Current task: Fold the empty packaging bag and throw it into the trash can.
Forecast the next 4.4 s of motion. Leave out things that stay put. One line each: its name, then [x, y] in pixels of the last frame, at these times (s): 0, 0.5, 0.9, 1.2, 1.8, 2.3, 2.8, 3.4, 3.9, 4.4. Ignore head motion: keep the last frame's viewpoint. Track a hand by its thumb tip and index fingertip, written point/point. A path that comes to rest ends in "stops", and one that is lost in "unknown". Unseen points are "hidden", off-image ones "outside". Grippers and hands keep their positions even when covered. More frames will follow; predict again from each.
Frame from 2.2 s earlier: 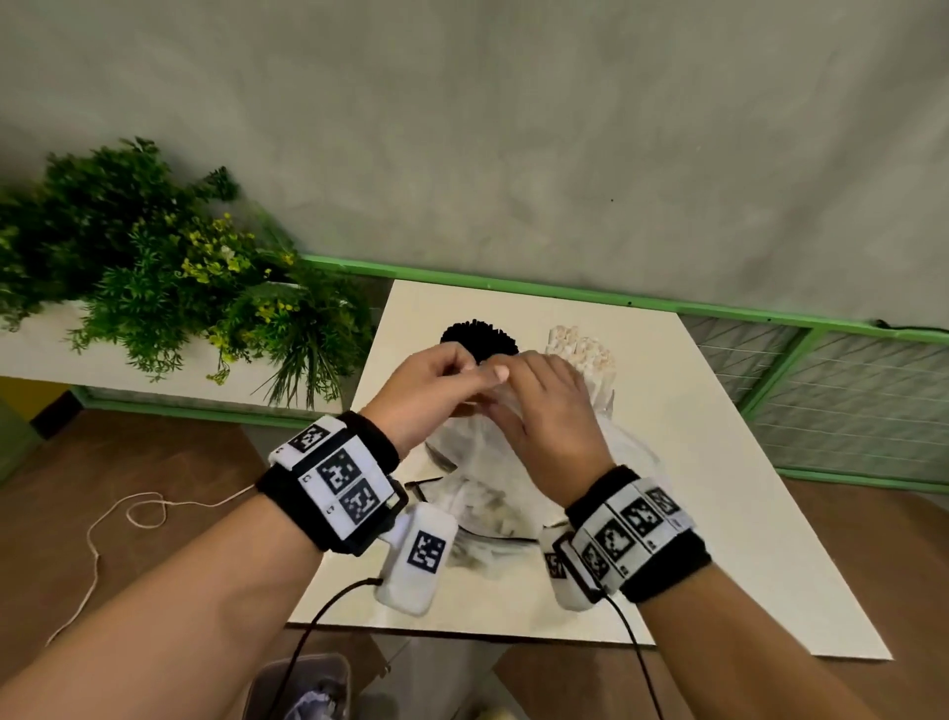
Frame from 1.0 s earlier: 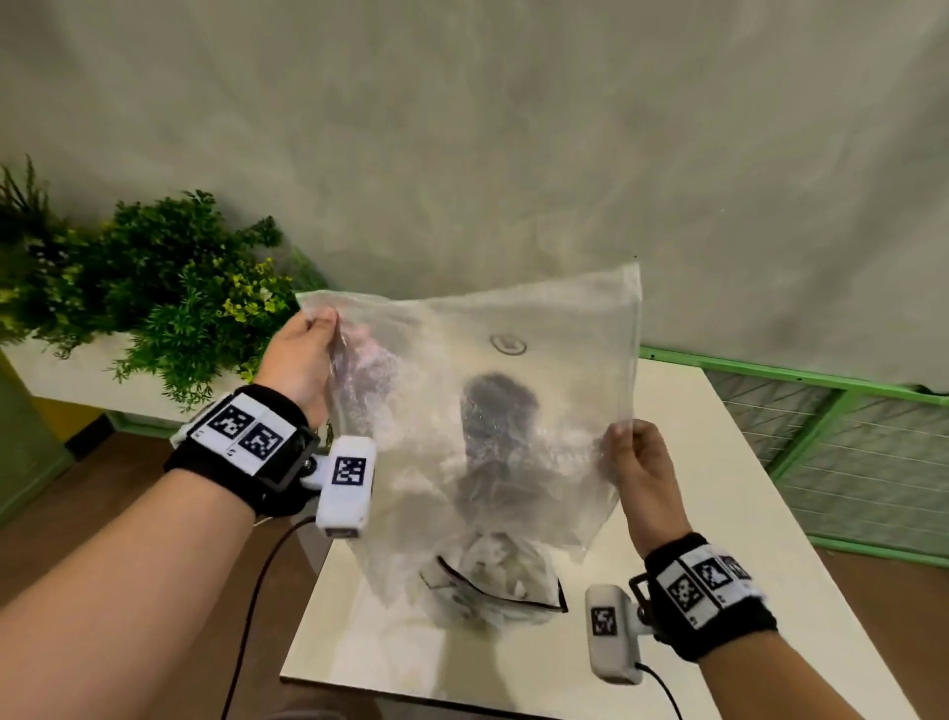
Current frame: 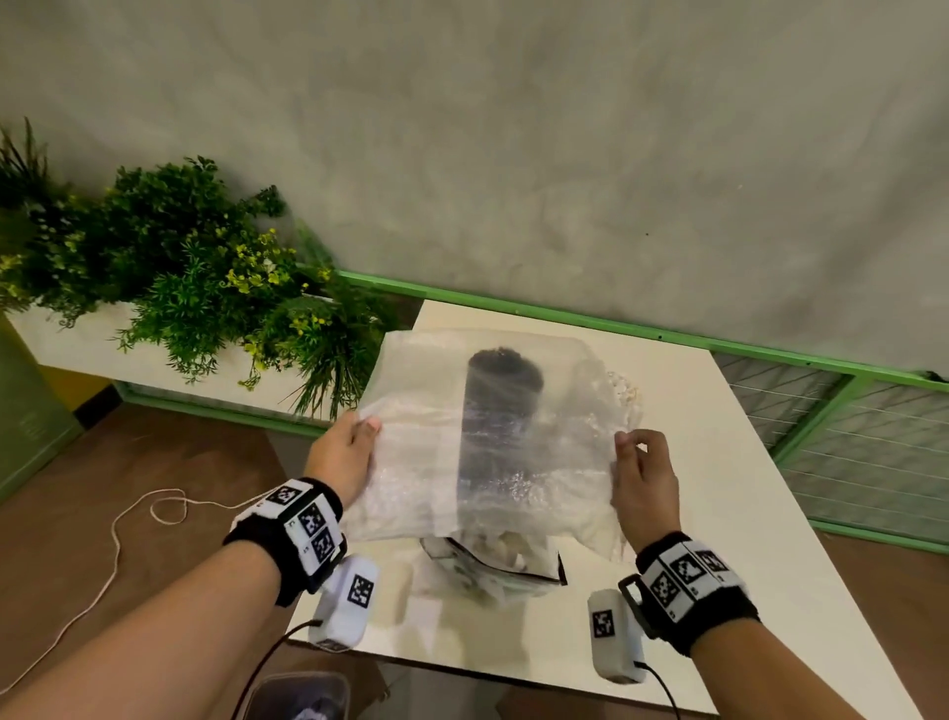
clear plastic bag with round logo: [486, 438] [482, 454] [500, 402] [487, 460] [510, 433] [484, 430] [505, 429] [479, 402] [464, 449] [448, 487]
left hand: [374, 414]/[371, 440] [379, 446]/[377, 427] [425, 407]/[422, 393] [441, 376]/[466, 388] [471, 418]/[484, 352] [485, 453]/[451, 412] [475, 462]/[484, 401] [511, 432]/[483, 374] [493, 450]/[471, 413] [448, 478]/[468, 436]
right hand: [622, 434]/[620, 446] [561, 485]/[562, 429] [564, 397]/[580, 397] [517, 461]/[537, 391] [507, 466]/[524, 435] [488, 448]/[514, 394] [518, 404]/[546, 380] [496, 418]/[475, 421] [479, 433]/[465, 437] [471, 498]/[484, 466]

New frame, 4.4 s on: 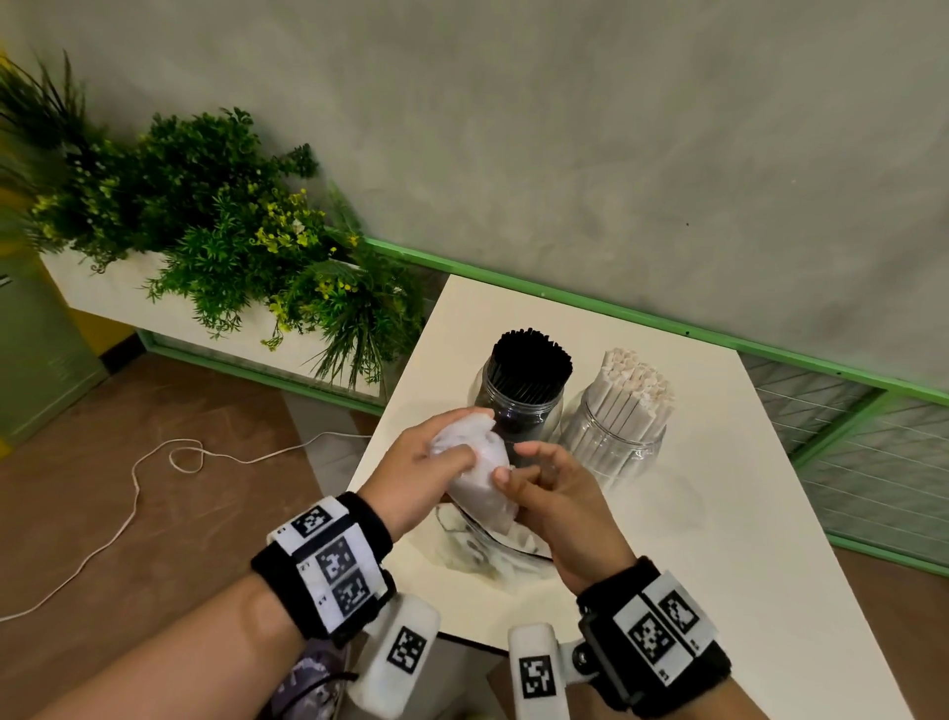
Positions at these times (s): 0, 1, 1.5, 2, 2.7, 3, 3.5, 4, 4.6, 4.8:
clear plastic bag with round logo: [474, 463] [341, 642] [306, 689] stops
frosted Dazy bag with black zipper: [489, 545] [489, 545] [489, 545] [489, 545] [511, 499] [538, 538] [516, 494] [515, 489] [432, 534] [424, 528]

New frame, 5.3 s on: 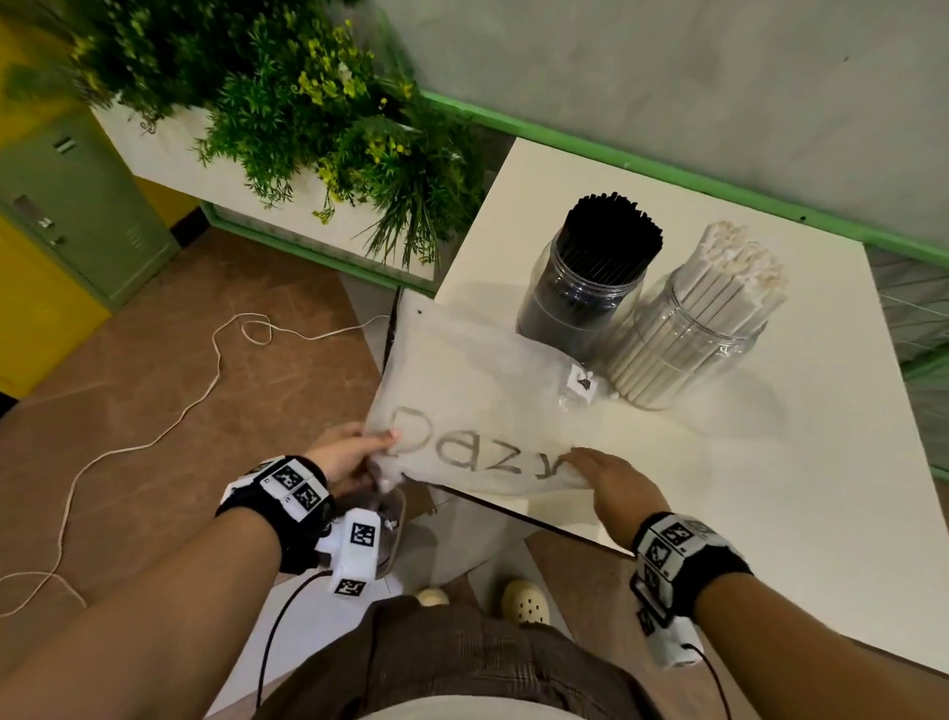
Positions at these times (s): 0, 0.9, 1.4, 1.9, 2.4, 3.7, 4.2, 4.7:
frosted Dazy bag with black zipper: [482, 404] [486, 430] [501, 451] [498, 453] [492, 446] [535, 417] [540, 398] [533, 415]
left hand: [396, 435]/[388, 439] [350, 458]/[362, 402] [395, 435]/[372, 451] [382, 416]/[364, 434] [376, 423]/[371, 380] [545, 391]/[529, 335] [583, 381]/[581, 369] [568, 403]/[554, 405]
right hand: [602, 487]/[562, 448] [558, 480]/[542, 483] [572, 471]/[574, 480] [615, 485]/[609, 493] [524, 507]/[529, 439] [556, 435]/[537, 388] [535, 411]/[551, 364] [540, 446]/[549, 383]

